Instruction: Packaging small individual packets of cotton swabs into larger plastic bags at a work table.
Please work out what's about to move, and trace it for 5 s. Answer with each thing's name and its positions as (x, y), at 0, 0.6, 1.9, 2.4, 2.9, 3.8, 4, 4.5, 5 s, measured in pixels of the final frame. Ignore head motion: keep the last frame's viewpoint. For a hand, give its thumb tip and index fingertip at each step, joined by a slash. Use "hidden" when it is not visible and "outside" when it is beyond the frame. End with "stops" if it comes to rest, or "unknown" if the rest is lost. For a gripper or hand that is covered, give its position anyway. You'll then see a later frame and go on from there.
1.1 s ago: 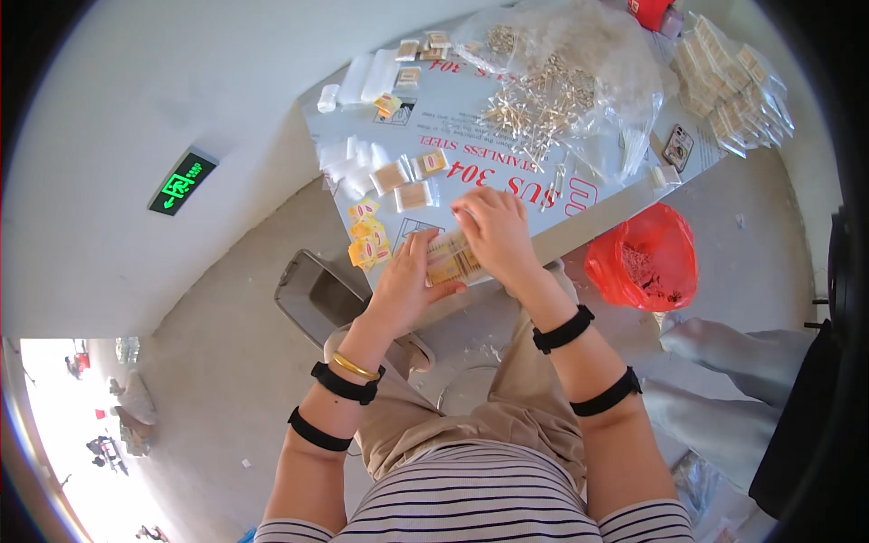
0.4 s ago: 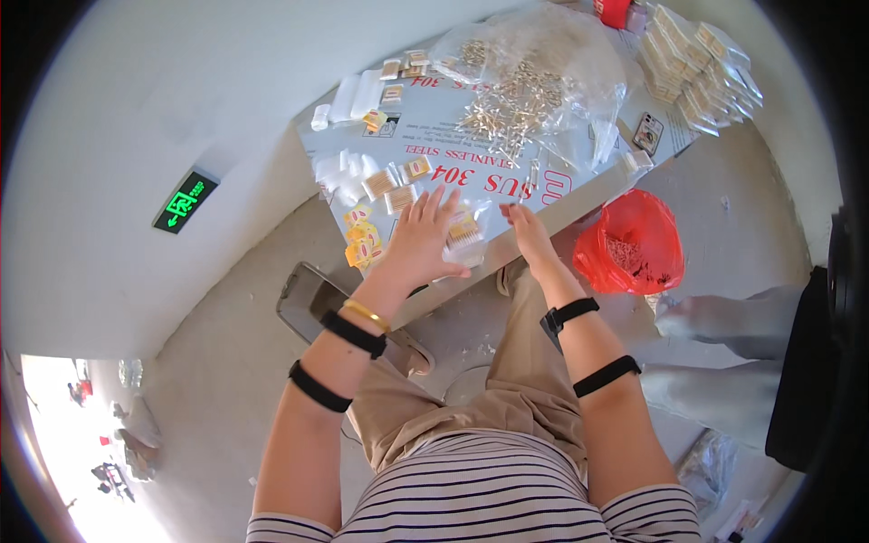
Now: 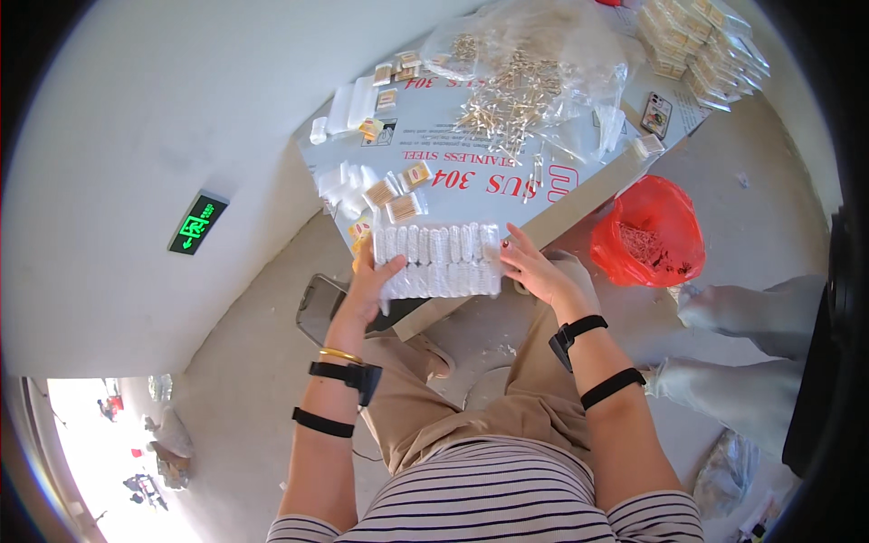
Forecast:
large clear bag of cotton swab packets: (437, 261) (465, 248) (477, 259) (479, 263) (474, 261) (457, 273) (470, 298) (491, 356) (490, 363)
left hand: (405, 257)/(385, 229) (476, 263)/(454, 225) (429, 216)/(438, 208) (456, 218)/(446, 218) (436, 244)/(417, 231) (445, 299)/(435, 263) (457, 339)/(437, 267) (466, 407)/(413, 293) (438, 375)/(349, 252)
right hand: (502, 243)/(506, 233) (477, 249)/(474, 213) (488, 211)/(486, 197) (475, 204)/(475, 195) (497, 233)/(511, 209) (510, 336)/(519, 262) (523, 365)/(531, 261) (549, 385)/(546, 266) (554, 387)/(545, 259)

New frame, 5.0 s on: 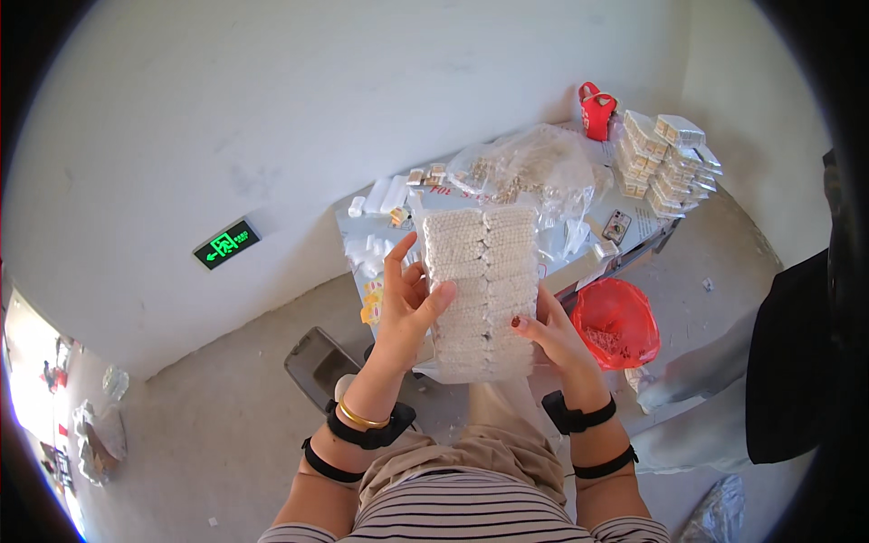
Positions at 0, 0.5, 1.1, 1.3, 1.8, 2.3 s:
large clear bag of cotton swab packets: (479, 292) (489, 293) (556, 266) (558, 265) (571, 256) (586, 241)
left hand: (454, 286)/(415, 238) (461, 272)/(413, 226) (498, 335)/(480, 287) (514, 328)/(481, 275) (530, 324)/(492, 267) (534, 314)/(501, 252)
right hand: (514, 321)/(512, 273) (520, 320)/(516, 278) (584, 285)/(569, 269) (585, 287)/(575, 265) (596, 280)/(590, 257) (617, 265)/(605, 244)

